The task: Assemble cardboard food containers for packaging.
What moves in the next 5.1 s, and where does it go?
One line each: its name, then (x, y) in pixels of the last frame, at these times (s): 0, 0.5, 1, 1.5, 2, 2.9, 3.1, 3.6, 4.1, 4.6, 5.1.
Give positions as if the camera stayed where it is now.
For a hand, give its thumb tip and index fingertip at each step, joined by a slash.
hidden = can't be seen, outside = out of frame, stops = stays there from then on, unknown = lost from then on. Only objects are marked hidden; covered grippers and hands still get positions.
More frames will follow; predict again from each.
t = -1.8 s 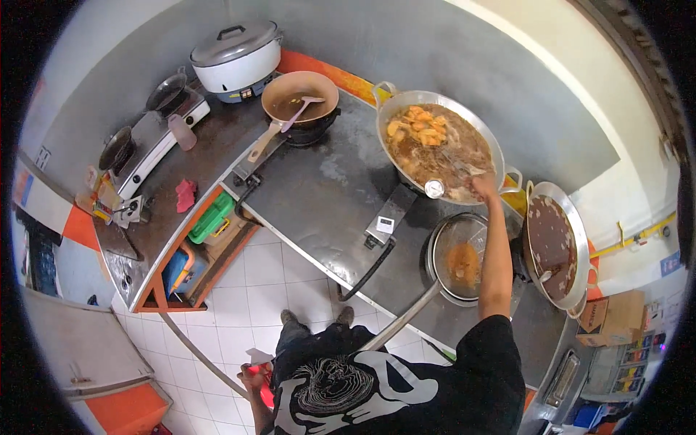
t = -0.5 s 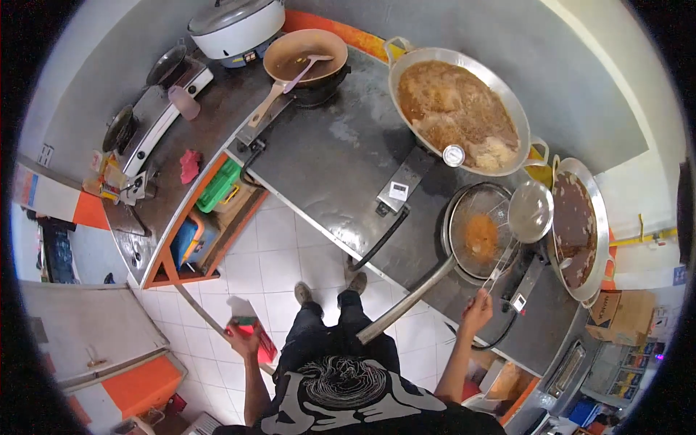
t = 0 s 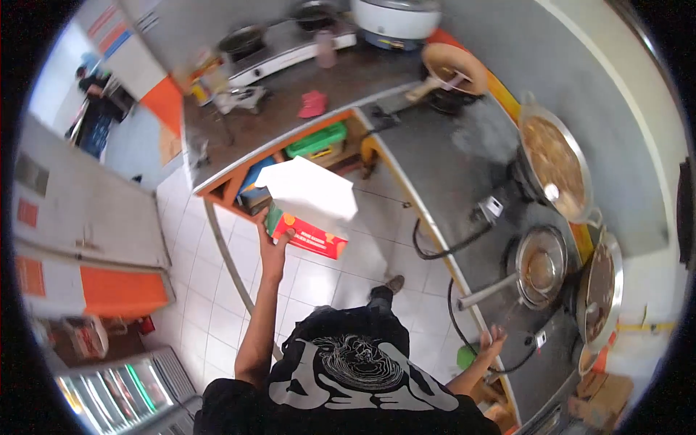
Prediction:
red and green cardboard food box: (309, 212) (203, 250) (131, 246) (102, 251) (109, 203) (102, 151) (97, 139) (93, 122) (106, 123) (96, 117) (89, 122)
left hand: (290, 233)/(273, 214) (187, 288)/(182, 259) (128, 278)/(130, 268) (106, 269)/(95, 279) (103, 221)/(90, 207) (106, 148)/(100, 151) (102, 135)/(93, 147) (97, 119)/(90, 128) (108, 113)/(107, 117) (91, 126)/(92, 128) (83, 131)/(85, 130)
right hand: (508, 333)/(500, 328) (367, 287)/(367, 284) (137, 236)/(141, 202) (110, 229)/(115, 222) (120, 193)/(121, 195) (114, 145)/(113, 151) (114, 129)/(114, 137) (106, 117)/(107, 123) (116, 111)/(118, 117) (101, 111)/(101, 107) (93, 112)/(94, 114)

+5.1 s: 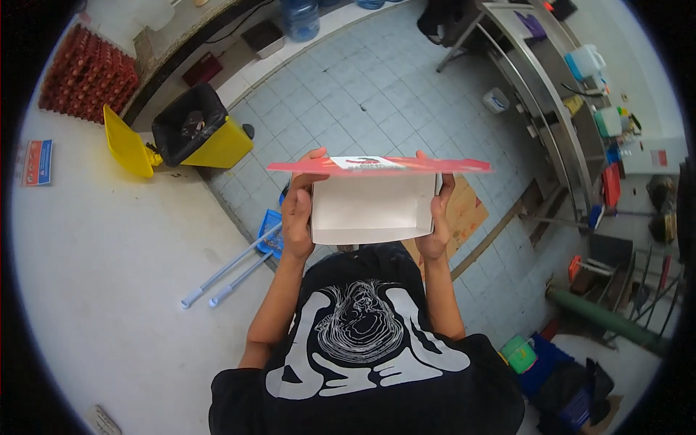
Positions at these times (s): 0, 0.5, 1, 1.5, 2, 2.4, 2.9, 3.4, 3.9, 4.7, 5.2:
red and green cardboard food box: (373, 201) (346, 15) outside outside outside outside outside outside outside outside outside
left hand: (308, 193)/(327, 169) (298, 33)/(293, 24) outside outside outside outside outside outside outside outside outside
right hand: (438, 198)/(435, 160) (394, 25)/(381, 16) outside outside outside outside outside outside outside outside outside

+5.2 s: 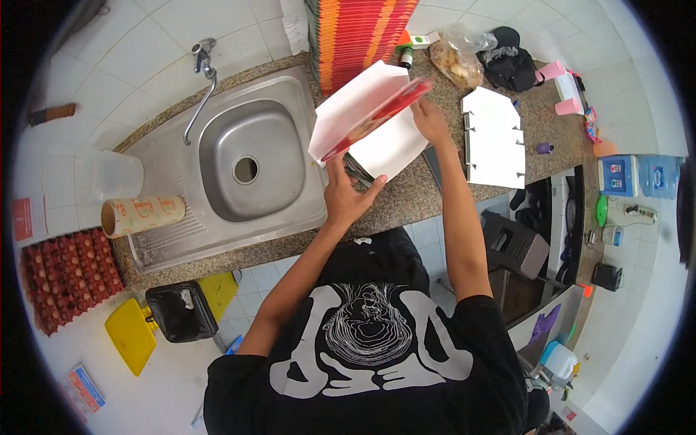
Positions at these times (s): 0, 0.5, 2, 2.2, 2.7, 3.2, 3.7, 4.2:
red and green cardboard food box: (494, 137) (494, 137) (442, 151) (447, 144) (463, 146) (511, 117) (463, 155) (472, 148)
left hand: (384, 179)/(345, 148) (373, 183)/(334, 150) (461, 168)/(451, 164) (462, 148)/(454, 147) (459, 142)/(454, 144) (532, 175)/(523, 152) (517, 168)/(516, 163) (509, 192)/(509, 189)
right hand: (409, 100)/(410, 103) (445, 115)/(449, 112) (502, 170)/(504, 164) (505, 160)/(507, 163) (526, 163)/(525, 161) (549, 198)/(555, 190) (510, 218)/(528, 187) (505, 222)/(522, 212)

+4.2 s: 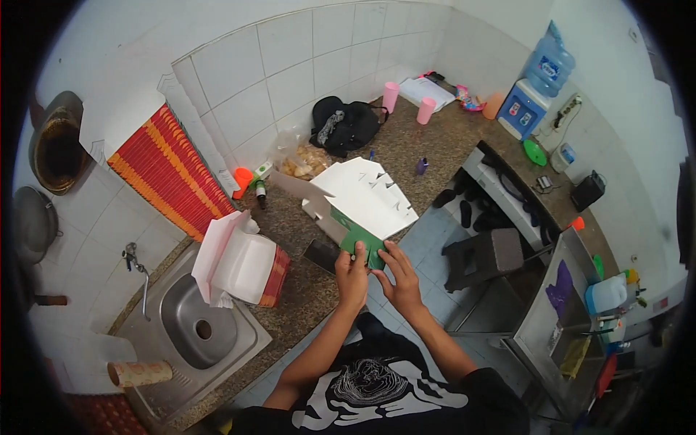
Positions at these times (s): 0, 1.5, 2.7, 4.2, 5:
red and green cardboard food box: (346, 223) (366, 335) (333, 346) (335, 342) (314, 326)
left hand: (359, 244)/(364, 240) (353, 335)/(358, 324) (313, 326)/(313, 315) (275, 347)/(290, 326) (300, 357)/(293, 341)
right hand: (377, 269)/(382, 251) (383, 302)/(377, 294) (331, 331)/(325, 322) (342, 357)/(348, 321) (360, 317)/(361, 301)

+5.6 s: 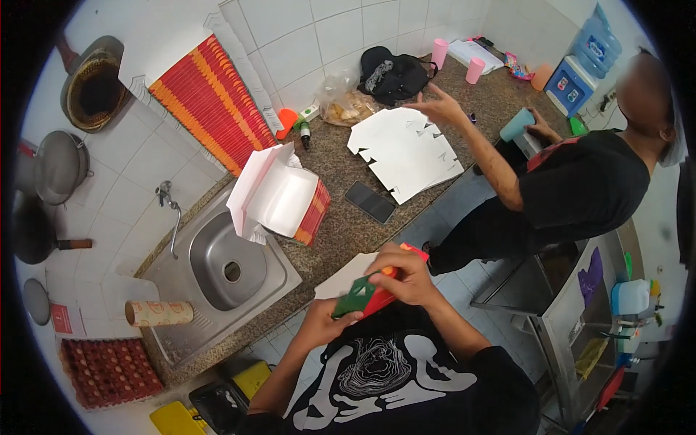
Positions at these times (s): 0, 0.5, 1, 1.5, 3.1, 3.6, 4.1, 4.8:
red and green cardboard food box: (368, 285) (385, 300) (378, 308) (312, 276) (417, 388) (368, 411) outside outside
left hand: (359, 315)/(358, 307) (373, 300)/(380, 307) (374, 299)/(378, 304) (314, 286)/(318, 280) (357, 406)/(356, 379) outside/(325, 402) outside outside
right hand: (369, 285)/(365, 274) (386, 294)/(375, 279) (368, 284)/(358, 276) (344, 317)/(336, 308) (429, 375)/(436, 359) (409, 372)/(377, 375) outside/(382, 428) outside/(373, 434)

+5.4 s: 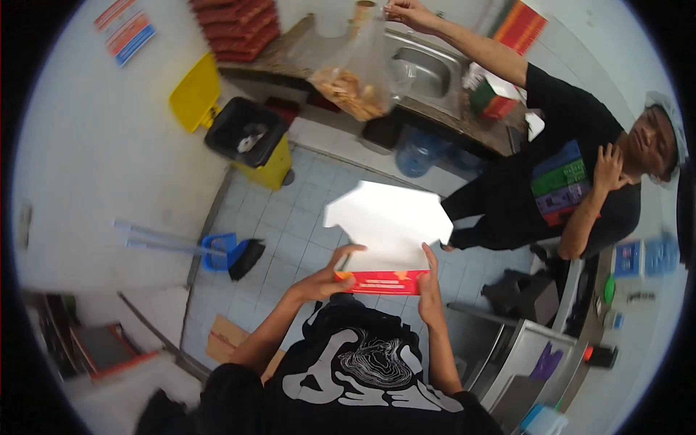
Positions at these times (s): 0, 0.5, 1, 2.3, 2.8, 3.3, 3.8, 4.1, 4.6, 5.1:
red and green cardboard food box: (385, 246) (407, 323) (443, 340) (495, 176) (485, 81) (493, 88) (501, 93) (502, 96) (496, 96) (493, 94)
left hand: (353, 278)/(356, 246) (387, 350)/(382, 317) (406, 379)/(411, 332) (472, 131)/(472, 128) (482, 102)/(482, 97) (483, 106)/(481, 103) (485, 108)/(481, 96) (481, 112)/(479, 94) (478, 114)/(475, 93) (485, 85)/(480, 82)
right hand: (426, 272)/(420, 249) (447, 354)/(439, 322) (467, 382)/(482, 336) (502, 173)/(504, 168) (499, 96)/(499, 90) (507, 93)/(514, 89) (493, 101)/(496, 105) (486, 94)/(489, 95) (477, 95)/(478, 96) (512, 95)/(507, 105)

